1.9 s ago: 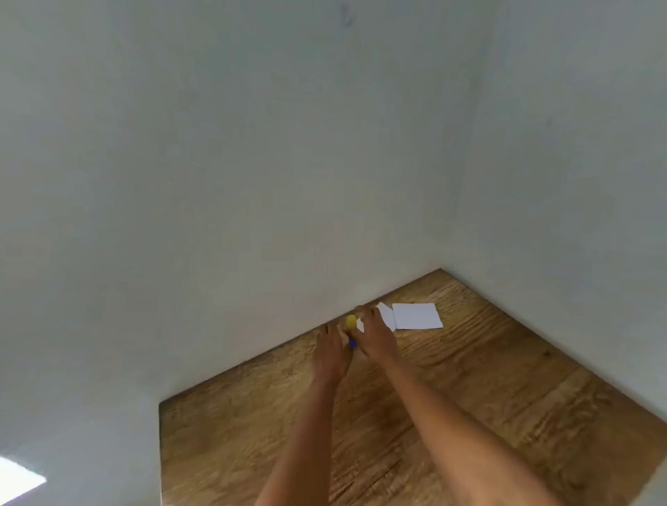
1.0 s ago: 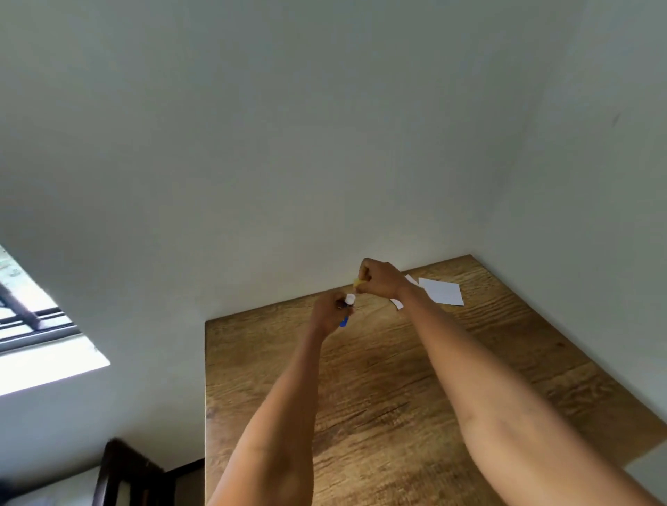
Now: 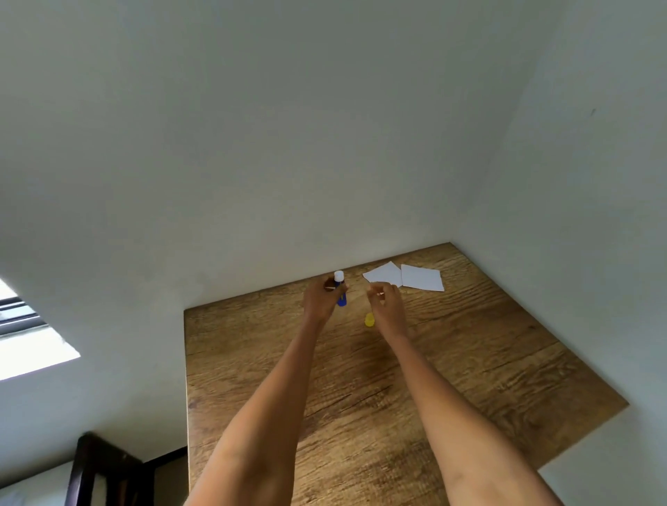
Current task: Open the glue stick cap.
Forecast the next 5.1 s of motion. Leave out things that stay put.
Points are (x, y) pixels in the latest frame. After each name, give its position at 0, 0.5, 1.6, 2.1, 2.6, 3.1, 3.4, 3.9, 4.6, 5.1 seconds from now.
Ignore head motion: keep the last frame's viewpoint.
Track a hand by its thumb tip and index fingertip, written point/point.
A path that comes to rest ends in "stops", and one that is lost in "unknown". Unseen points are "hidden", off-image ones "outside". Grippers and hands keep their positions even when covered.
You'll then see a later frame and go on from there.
blue glue stick: (341, 289) (323, 274) (337, 286) (340, 288) (341, 280) (334, 258) (334, 259) (324, 252) (326, 252) (316, 259)
left hand: (346, 283)/(340, 286) (329, 268)/(327, 270) (342, 279)/(341, 275) (346, 282)/(346, 280) (345, 278)/(348, 270) (339, 255)/(338, 244) (338, 255)/(337, 245) (327, 245)/(326, 238) (331, 246)/(331, 243) (321, 258)/(319, 249)
right hand: (367, 288)/(370, 287) (331, 289)/(321, 288) (344, 298)/(328, 300) (346, 295)/(330, 306) (348, 278)/(328, 290) (345, 256)/(318, 269) (344, 255)/(322, 269) (339, 257)/(314, 276) (339, 256)/(320, 277) (320, 270)/(310, 272)

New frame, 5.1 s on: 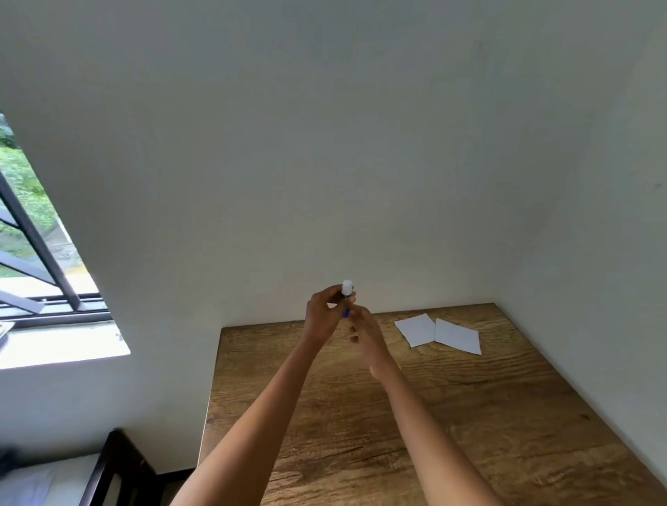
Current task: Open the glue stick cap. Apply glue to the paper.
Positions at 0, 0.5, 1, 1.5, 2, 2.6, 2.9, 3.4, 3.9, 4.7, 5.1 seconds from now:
blue glue stick: (347, 298) (328, 324) stops
white paper piece: (457, 337) (457, 337) (457, 337) (457, 337) (458, 331) (424, 312) (369, 328) (322, 379) stops
left hand: (352, 298)/(352, 290) (336, 329)/(329, 313) (335, 331)/(314, 317) (396, 322)/(391, 315) (447, 329)/(431, 316) (407, 321)/(407, 320) (348, 338)/(349, 338) (300, 386)/(298, 371) (337, 361)/(340, 350) (401, 328)/(390, 322) (398, 327)/(389, 322)
right hand: (350, 310)/(340, 310) (330, 325)/(323, 327) (327, 330)/(329, 321) (402, 324)/(410, 317) (457, 342)/(471, 336) (441, 324)/(448, 320) (380, 330)/(378, 339) (341, 383)/(354, 383) (359, 352)/(369, 349) (419, 332)/(438, 323) (415, 331)/(423, 332)

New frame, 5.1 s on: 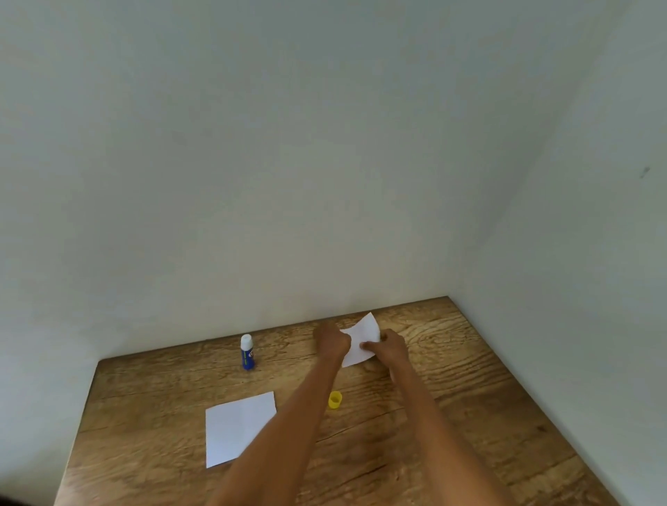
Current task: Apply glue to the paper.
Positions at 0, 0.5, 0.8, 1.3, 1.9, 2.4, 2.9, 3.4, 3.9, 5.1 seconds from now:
blue glue stick: (247, 353) (247, 353) (247, 353) (247, 353) (247, 353) (251, 367) (267, 378) (223, 381) (216, 388) (251, 372)
white paper piece: (240, 428) (240, 428) (240, 428) (240, 428) (240, 428) (240, 428) (282, 409) stops
white paper piece: (360, 339) (345, 338) (276, 393) (182, 467) (191, 453) (184, 452) (206, 433) (215, 426) (218, 426) (223, 426)
left hand: (341, 339)/(331, 331) (317, 336)/(322, 343) (238, 386)/(242, 387) (142, 447)/(138, 441) (184, 432)/(182, 409) (154, 436)/(158, 417) (180, 452)/(184, 415) (199, 435)/(194, 409) (202, 445)/(200, 416) (203, 446)/(199, 424)
right hand: (361, 342)/(370, 341) (368, 332)/(359, 338) (303, 389)/(301, 404) (249, 448)/(251, 425) (246, 373)/(264, 352) (245, 364)/(246, 366) (263, 373)/(263, 377) (227, 386)/(228, 368) (206, 387)/(216, 386) (240, 373)/(256, 370)

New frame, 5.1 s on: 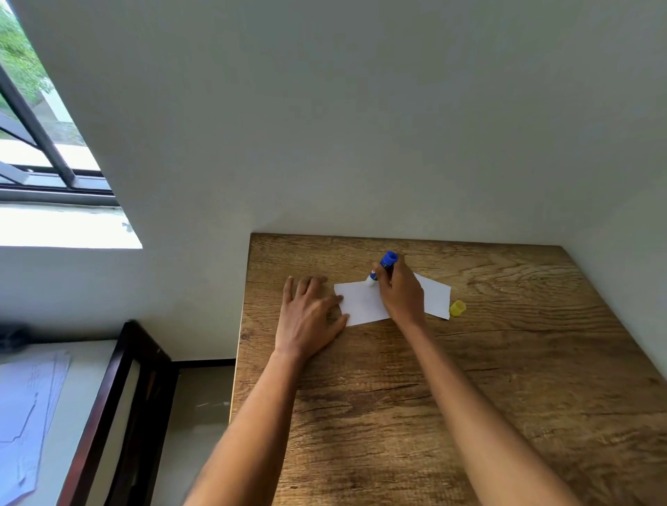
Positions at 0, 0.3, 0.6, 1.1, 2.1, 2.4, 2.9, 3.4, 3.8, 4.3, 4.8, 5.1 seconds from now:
blue glue stick: (382, 267) (391, 266) (353, 269) (388, 265) (348, 254) (337, 253) (338, 255) (375, 254) (345, 255) (375, 251) (376, 249) (383, 250)
white paper piece: (364, 303) (364, 302) (360, 303) (351, 299) (350, 296) (347, 292) (346, 292) (351, 293) (351, 293) (352, 293) (356, 301) (352, 297)
left hand: (347, 314)/(338, 298) (347, 313)/(337, 297) (345, 314)/(337, 299) (340, 309)/(317, 298) (364, 312)/(351, 292) (363, 313)/(349, 293) (363, 313)/(351, 295) (366, 312)/(350, 287) (363, 312)/(350, 294) (367, 291)/(347, 285) (355, 297)/(347, 286) (359, 313)/(355, 288)
right hand: (377, 265)/(386, 267) (385, 263)/(393, 267) (345, 267)/(356, 269) (383, 260)/(388, 267) (339, 253)/(347, 261) (328, 251)/(343, 264) (327, 253)/(344, 267) (368, 251)/(379, 267) (336, 253)/(351, 266) (368, 247)/(377, 263) (370, 243)/(374, 254) (378, 244)/(381, 257)

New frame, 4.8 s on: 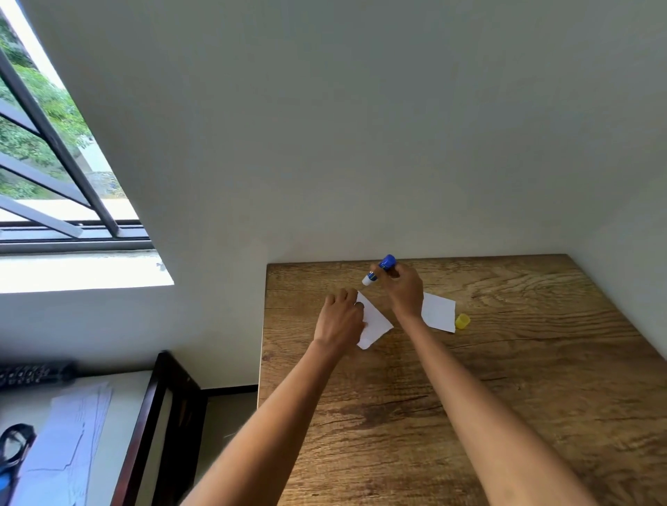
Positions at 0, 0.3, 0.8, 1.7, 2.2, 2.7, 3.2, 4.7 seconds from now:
blue glue stick: (379, 270) (385, 271) (355, 280) (356, 284) (387, 275) (378, 276) (374, 277) (382, 285)
left hand: (363, 316)/(356, 306) (368, 331)/(363, 308) (378, 333)/(357, 303) (380, 336)/(357, 303) (380, 329)/(357, 303) (377, 320)/(358, 302) (374, 324)/(362, 302) (373, 329)/(362, 303)
right hand: (373, 265)/(378, 276) (380, 266)/(384, 277) (348, 280)/(359, 288) (349, 282)/(361, 286) (379, 273)/(390, 280) (372, 277)/(380, 279) (366, 278)/(378, 282) (373, 286)/(385, 289)

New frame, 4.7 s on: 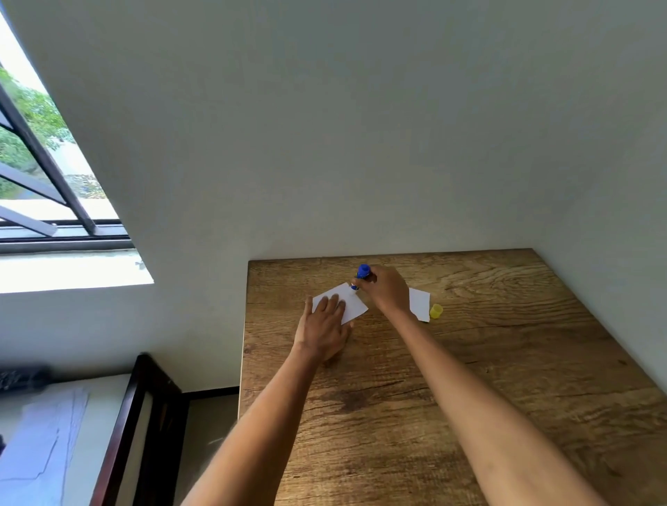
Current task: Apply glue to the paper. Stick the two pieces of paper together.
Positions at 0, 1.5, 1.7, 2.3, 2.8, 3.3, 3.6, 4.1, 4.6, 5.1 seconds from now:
blue glue stick: (360, 278) (417, 251) (422, 251) (423, 258) (420, 272) (396, 253) (392, 257) (424, 253) stops
left hand: (352, 320)/(341, 296) (397, 275)/(394, 259) (414, 250)/(420, 253) (410, 260)/(419, 262) (384, 288)/(383, 272) (380, 280)/(381, 263) (384, 273)/(382, 262) (406, 274)/(405, 256) (408, 272)/(407, 257) (383, 293)/(371, 279)
right hand: (351, 279)/(363, 281) (408, 259)/(418, 254) (414, 259)/(423, 255) (422, 271)/(433, 259) (415, 278)/(434, 267) (416, 264)/(400, 244) (402, 261)/(399, 254) (418, 265)/(424, 256) (414, 268)/(423, 255) (412, 292)/(427, 289)

